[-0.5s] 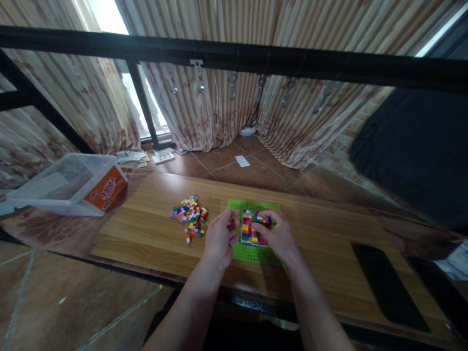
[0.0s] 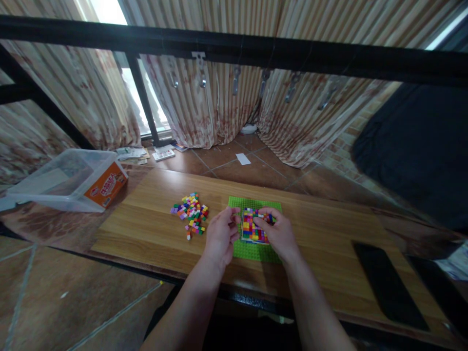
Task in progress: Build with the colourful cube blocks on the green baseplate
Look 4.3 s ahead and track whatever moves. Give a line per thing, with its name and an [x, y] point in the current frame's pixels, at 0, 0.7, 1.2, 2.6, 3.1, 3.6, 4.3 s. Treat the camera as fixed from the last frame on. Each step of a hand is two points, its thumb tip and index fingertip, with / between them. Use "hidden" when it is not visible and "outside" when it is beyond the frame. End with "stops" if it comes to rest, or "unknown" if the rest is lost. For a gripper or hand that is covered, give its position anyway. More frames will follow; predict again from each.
small white block: hidden [236, 228] [239, 225] [273, 217] [256, 219] hidden hidden
left hand: [233, 207]/[240, 211] [218, 199]/[240, 203] [219, 198]/[242, 199] [242, 203]/[238, 208] [240, 205]/[237, 209] stops
right hand: [255, 218]/[257, 214] [254, 217]/[257, 213] [242, 227]/[241, 225] [274, 217]/[269, 216] [258, 221]/[254, 221] [264, 217]/[262, 213] [258, 217]/[260, 209]

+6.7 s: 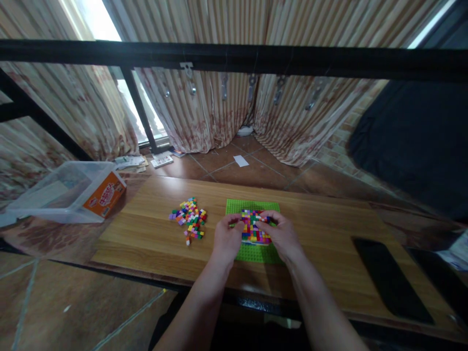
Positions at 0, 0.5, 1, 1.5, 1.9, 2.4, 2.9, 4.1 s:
pile of loose colourful blocks: [189, 218] [189, 218] [189, 218] [183, 216] [182, 215] [180, 214] [179, 215] [176, 215]
left hand: [245, 223]/[245, 219] [243, 222]/[241, 217] [186, 225]/[185, 220] [166, 239]/[170, 236] [177, 236]/[178, 231] [178, 239]/[181, 233] [179, 242]/[181, 236] [176, 240]/[177, 235]
right hand: [255, 221]/[260, 218] [262, 217]/[264, 214] [227, 232]/[228, 219] [177, 234]/[196, 208] [192, 226]/[192, 222] [186, 231]/[193, 227] [186, 232]/[190, 231] [183, 236]/[187, 234]

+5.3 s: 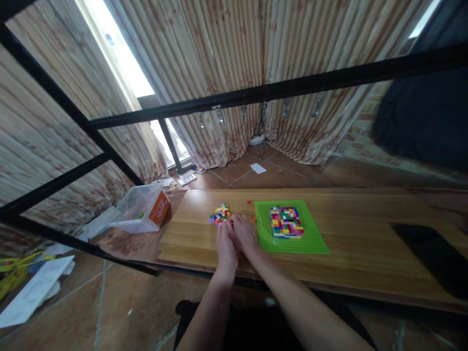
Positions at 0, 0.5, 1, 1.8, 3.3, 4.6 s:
handful of colourful blocks: hidden hidden [226, 221] [219, 223] [213, 227] [195, 229]
right hand: [228, 221]/[230, 225] [233, 215]/[232, 220] [213, 219]/[213, 222] [248, 209]/[242, 212] [228, 221]/[234, 227] [214, 208]/[213, 207]

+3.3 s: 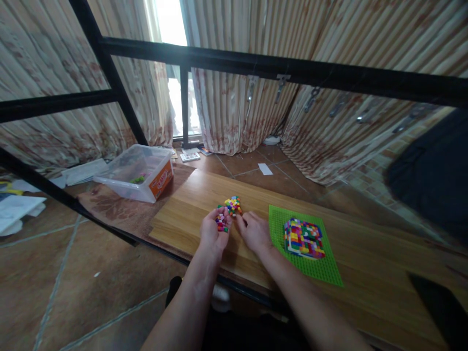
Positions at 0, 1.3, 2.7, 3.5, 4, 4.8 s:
pile of loose colourful blocks: [234, 206] [227, 211] [231, 220] [234, 219] [236, 219] [227, 217]
handful of colourful blocks: [222, 219] [202, 215] [215, 219] [224, 219] [210, 215] [209, 215]
left hand: [222, 210]/[221, 208] [198, 204]/[201, 202] [210, 207]/[213, 206] [224, 205]/[225, 202] [206, 204]/[210, 201] [204, 203]/[208, 201]
right hand: [238, 216]/[241, 225] [225, 197]/[222, 196] [239, 187]/[241, 206] [227, 186]/[224, 204] [247, 207]/[251, 202] [233, 221]/[237, 223]

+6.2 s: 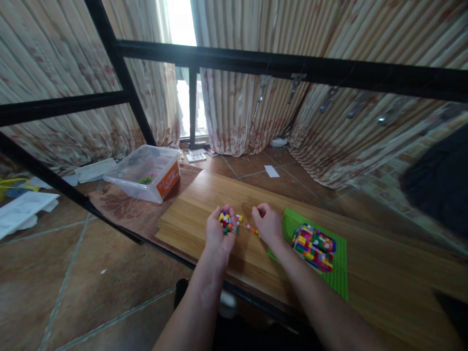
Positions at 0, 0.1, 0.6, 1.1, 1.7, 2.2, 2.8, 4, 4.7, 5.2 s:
pile of loose colourful blocks: [245, 224] [245, 224] [245, 224] [245, 224] [245, 224] [226, 216] [236, 218] stops
handful of colourful blocks: [227, 221] [229, 222] [239, 217] [237, 226] [215, 216] [201, 214] [202, 214] [298, 237] [284, 233] [283, 233]
small yellow block: hidden hidden hidden hidden hidden hidden hidden hidden [356, 244] [325, 241]
left hand: [222, 209]/[226, 208] [224, 209]/[228, 207] [234, 209]/[235, 209] [239, 208]/[244, 210] [209, 204]/[211, 200] [195, 204]/[197, 198] [196, 203]/[199, 198] [294, 221]/[306, 219] [278, 219]/[285, 213] [276, 219]/[284, 215]
right hand: [255, 207]/[256, 214] [259, 202]/[258, 210] [230, 215]/[231, 217] [238, 202]/[237, 213] [242, 218]/[255, 210] [214, 237]/[227, 212] [250, 237]/[258, 214] [318, 251]/[305, 241] [359, 245]/[347, 240] [330, 242]/[324, 241]

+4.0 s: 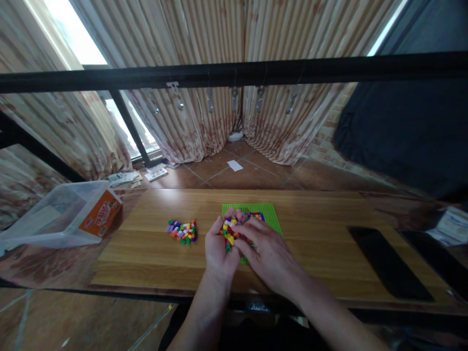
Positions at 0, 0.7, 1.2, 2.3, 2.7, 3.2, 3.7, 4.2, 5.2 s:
handful of colourful blocks: [230, 231] [220, 231] [220, 231] [220, 232] [224, 232] [229, 233] [222, 234] stops
small yellow block: hidden [277, 219] [259, 224] hidden hidden hidden hidden hidden hidden
small pale block: hidden hidden hidden hidden hidden [236, 228] [269, 213] [261, 225] hidden
left hand: [225, 217]/[232, 212] [214, 219]/[216, 213] [213, 220]/[216, 215] [214, 220]/[219, 215] [216, 218]/[221, 215] [223, 218]/[230, 212] [215, 220]/[219, 216] stops
right hand: [236, 241]/[226, 235] [277, 219]/[272, 217] [262, 224]/[259, 225] [254, 219]/[256, 210] [255, 218]/[256, 210] [241, 232]/[236, 224] [267, 216]/[267, 215] [259, 224]/[261, 224] [261, 224]/[267, 221]

